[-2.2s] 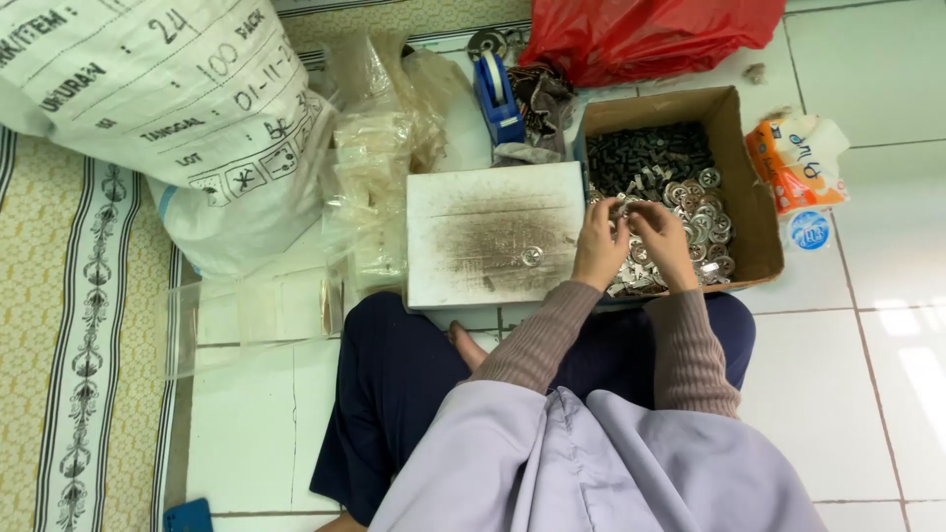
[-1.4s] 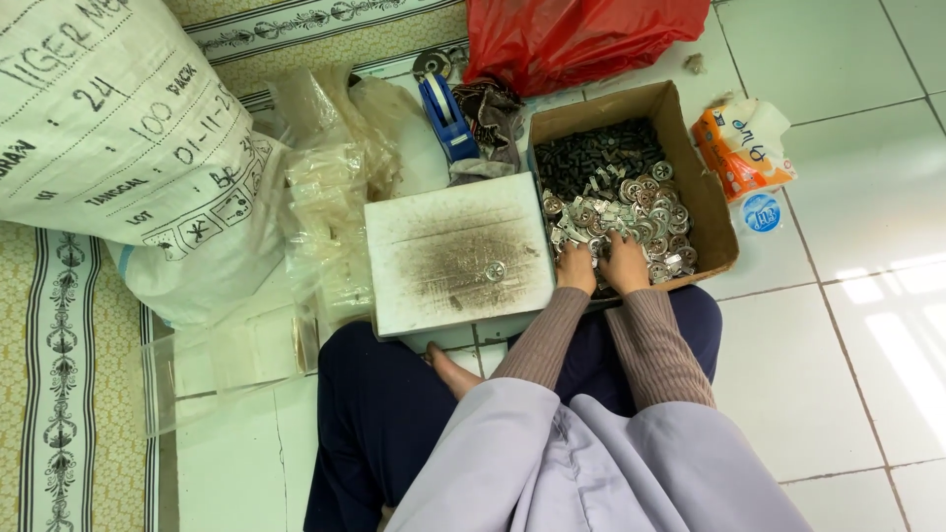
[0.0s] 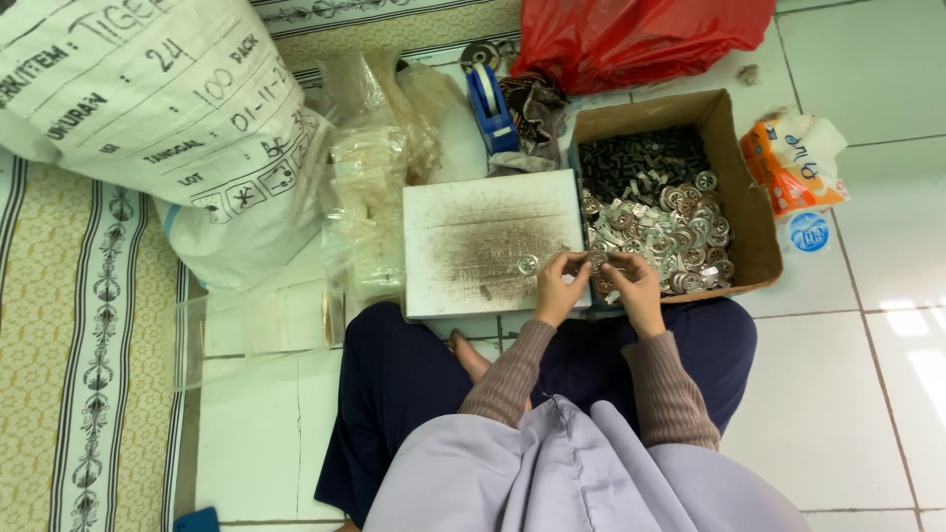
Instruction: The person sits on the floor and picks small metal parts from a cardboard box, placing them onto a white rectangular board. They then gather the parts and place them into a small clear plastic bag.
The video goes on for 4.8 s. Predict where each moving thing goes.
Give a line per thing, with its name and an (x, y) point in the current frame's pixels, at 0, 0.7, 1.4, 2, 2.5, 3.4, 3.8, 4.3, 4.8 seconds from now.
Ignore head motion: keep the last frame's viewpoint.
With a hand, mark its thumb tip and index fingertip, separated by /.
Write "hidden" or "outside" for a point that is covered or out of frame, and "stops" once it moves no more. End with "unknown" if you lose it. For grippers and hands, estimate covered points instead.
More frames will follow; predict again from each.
round silver metal part: (596, 260) (532, 267) (521, 269) (538, 267) stops
round silver metal part: hidden hidden hidden hidden hidden (653, 242) (639, 239) (608, 240) (559, 261)
left hand: (589, 263)/(585, 255) (522, 277)/(519, 263) (517, 280)/(511, 279) (552, 261)/(546, 248) (622, 274)/(618, 251) (630, 254)/(637, 233) (634, 245)/(636, 233) (601, 246)/(600, 235) (516, 269)/(509, 256)
right hand: (600, 265)/(607, 253) (541, 271)/(538, 256) (525, 276)/(524, 264) (602, 234)/(603, 223) (633, 253)/(637, 242) (660, 241)/(657, 237) (642, 238)/(644, 235) (607, 239)/(615, 232) (561, 258)/(563, 252)

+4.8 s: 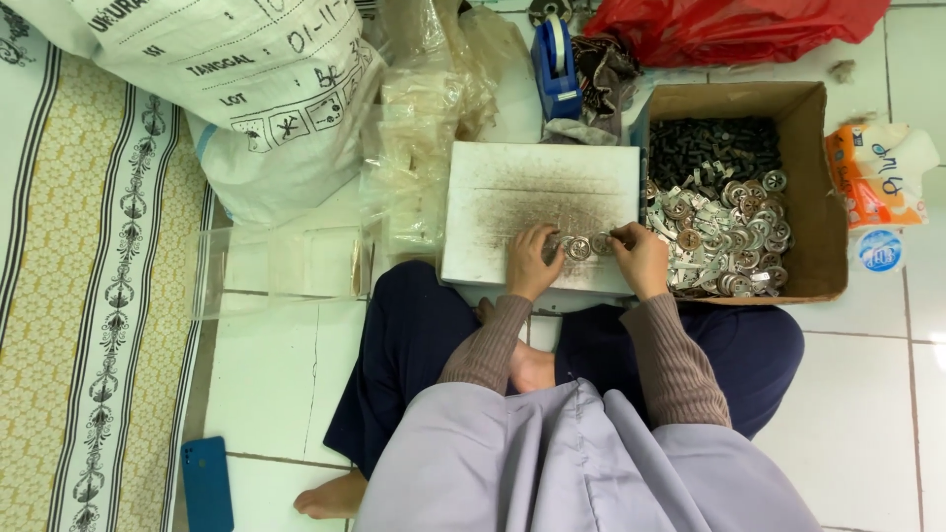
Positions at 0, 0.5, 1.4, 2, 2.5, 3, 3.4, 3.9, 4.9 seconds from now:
left hand: (562, 246)/(557, 230) (574, 256)/(569, 243) (603, 225)/(599, 208) (670, 264)/(679, 233) (683, 254)/(681, 227) (680, 256)/(679, 239) (684, 256)/(682, 239) (708, 233)/(703, 225) (650, 231)/(652, 219)
right hand: (608, 241)/(611, 235) (607, 243)/(608, 239) (686, 221)/(694, 212) (685, 256)/(699, 226) (711, 236)/(719, 235) (693, 249)/(702, 248) (687, 255)/(699, 244) (688, 242)/(705, 225) (692, 234)/(688, 231)

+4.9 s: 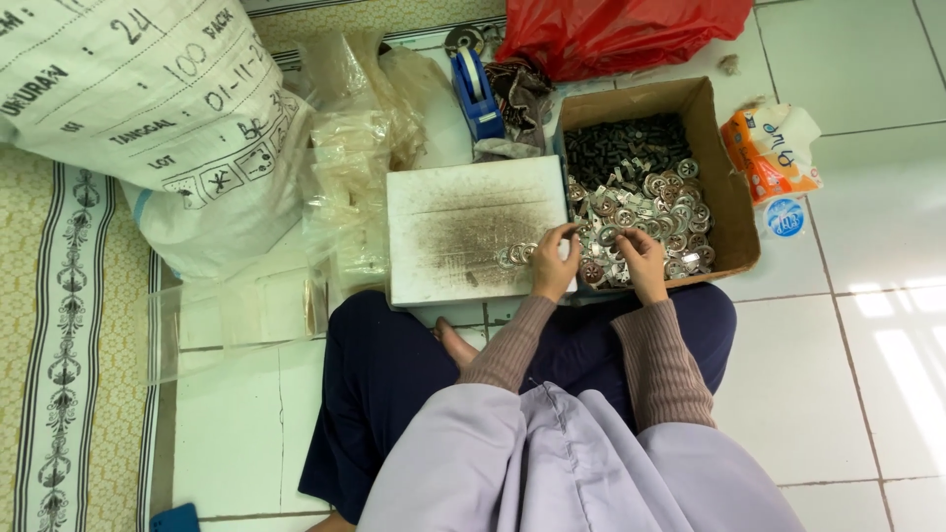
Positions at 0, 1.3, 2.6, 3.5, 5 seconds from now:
round silver metal part: (609, 235) (535, 243) (533, 240) (533, 240) hidden
round silver metal part: hidden hidden hidden (623, 222) (520, 222)
left hand: (577, 237)/(577, 226) (512, 263)/(511, 251) (609, 269)/(601, 227) (613, 226)/(614, 215) (516, 223)/(506, 226)
right hand: (617, 234)/(613, 232) (533, 260)/(534, 238) (612, 251)/(621, 221) (633, 222)/(630, 229) (523, 222)/(524, 216)

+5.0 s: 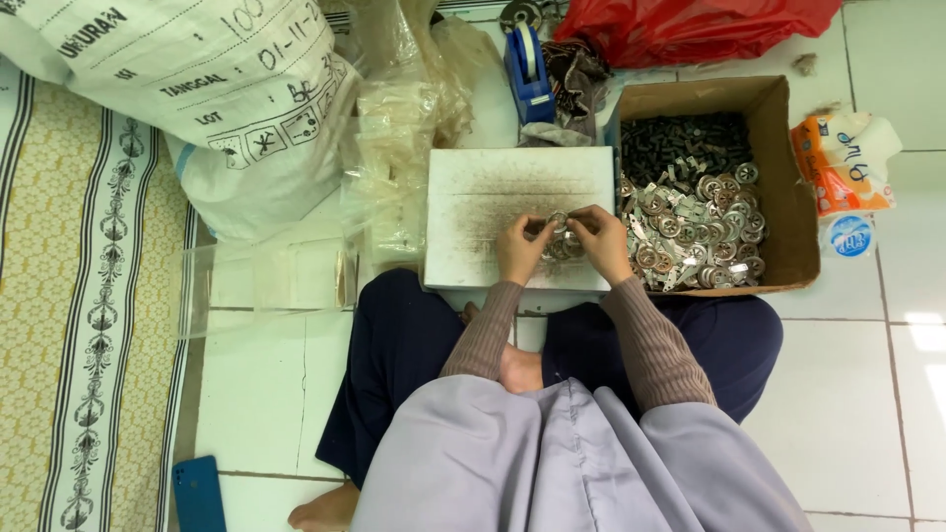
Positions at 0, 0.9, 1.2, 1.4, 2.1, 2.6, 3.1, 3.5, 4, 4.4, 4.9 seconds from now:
round silver metal part: (559, 220) (557, 240) (557, 240) (558, 240) (559, 235) (559, 235) (559, 235) (559, 235) (559, 235) (559, 235) hidden
round silver metal part: hidden hidden hidden hidden hidden hidden hidden hidden (673, 228) (675, 228) (630, 230)
left hand: (557, 222)/(545, 224) (549, 230)/(535, 227) (558, 250)/(550, 229) (557, 251)/(551, 229) (530, 229)/(523, 214) (663, 251)/(665, 213) (641, 256)/(644, 244) (662, 239)/(650, 231) (671, 230)/(664, 228) (677, 229)/(671, 228) (609, 227)/(606, 212)
right hand: (564, 222)/(566, 216) (562, 233)/(565, 227) (586, 230)/(580, 221) (569, 247)/(563, 233) (633, 252)/(636, 232) (659, 248)/(669, 224) (653, 253)/(664, 233) (672, 238)/(674, 228) (683, 228)/(684, 219) (682, 228)/(683, 225) (634, 233)/(634, 235)

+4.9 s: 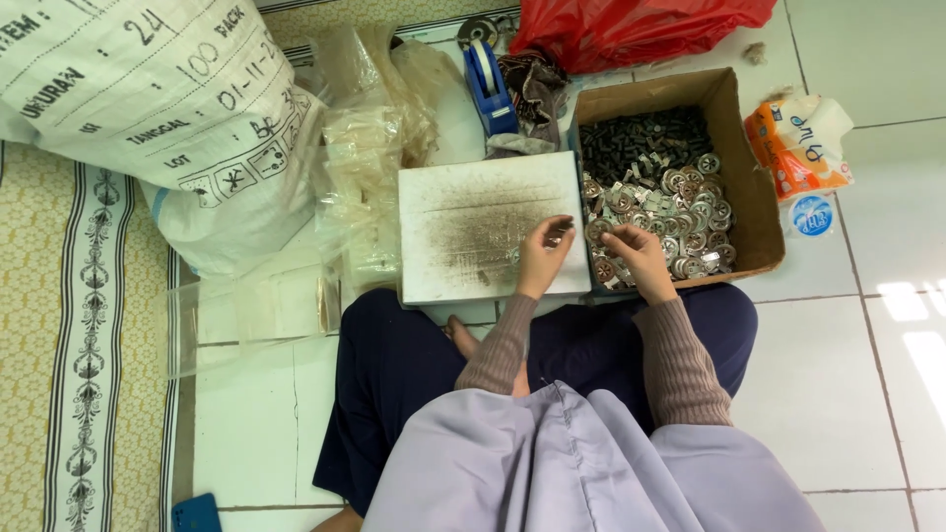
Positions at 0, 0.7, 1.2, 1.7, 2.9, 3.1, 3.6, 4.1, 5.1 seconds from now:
round silver metal part: (597, 232) (521, 247) (534, 242) (538, 242) (537, 245) (547, 241) stops
round silver metal part: hidden hidden hidden hidden hidden hidden hidden (647, 240) (650, 220)
left hand: (575, 231)/(571, 217) (513, 254)/(510, 238) (518, 261)/(513, 242) (522, 263)/(521, 241) (518, 258)/(522, 243) (512, 245)/(502, 221) (639, 241)/(633, 213) (628, 257)/(623, 232) (655, 225)/(646, 219)
right hand: (599, 235)/(600, 236) (519, 252)/(510, 238) (542, 256)/(537, 237) (546, 257)/(537, 240) (543, 258)/(532, 242) (559, 248)/(556, 228) (634, 247)/(656, 218) (639, 251)/(648, 229) (658, 218)/(660, 212)

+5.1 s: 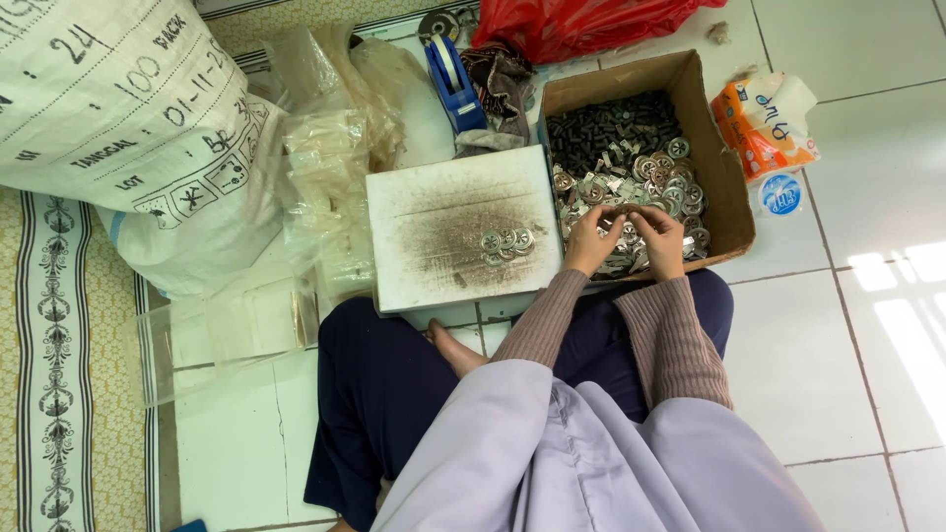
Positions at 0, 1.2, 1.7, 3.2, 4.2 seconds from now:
round silver metal part: (619, 213) (484, 233) (483, 234) (488, 235) (501, 229)
left hand: (624, 218)/(616, 212) (474, 234)/(469, 225) (478, 240)/(470, 220) (480, 230)/(469, 224) (468, 219)/(463, 214)
right hand: (626, 211)/(628, 204) (491, 233)/(498, 226) (493, 237)/(488, 223) (503, 242)/(499, 227) (522, 231)/(515, 214)

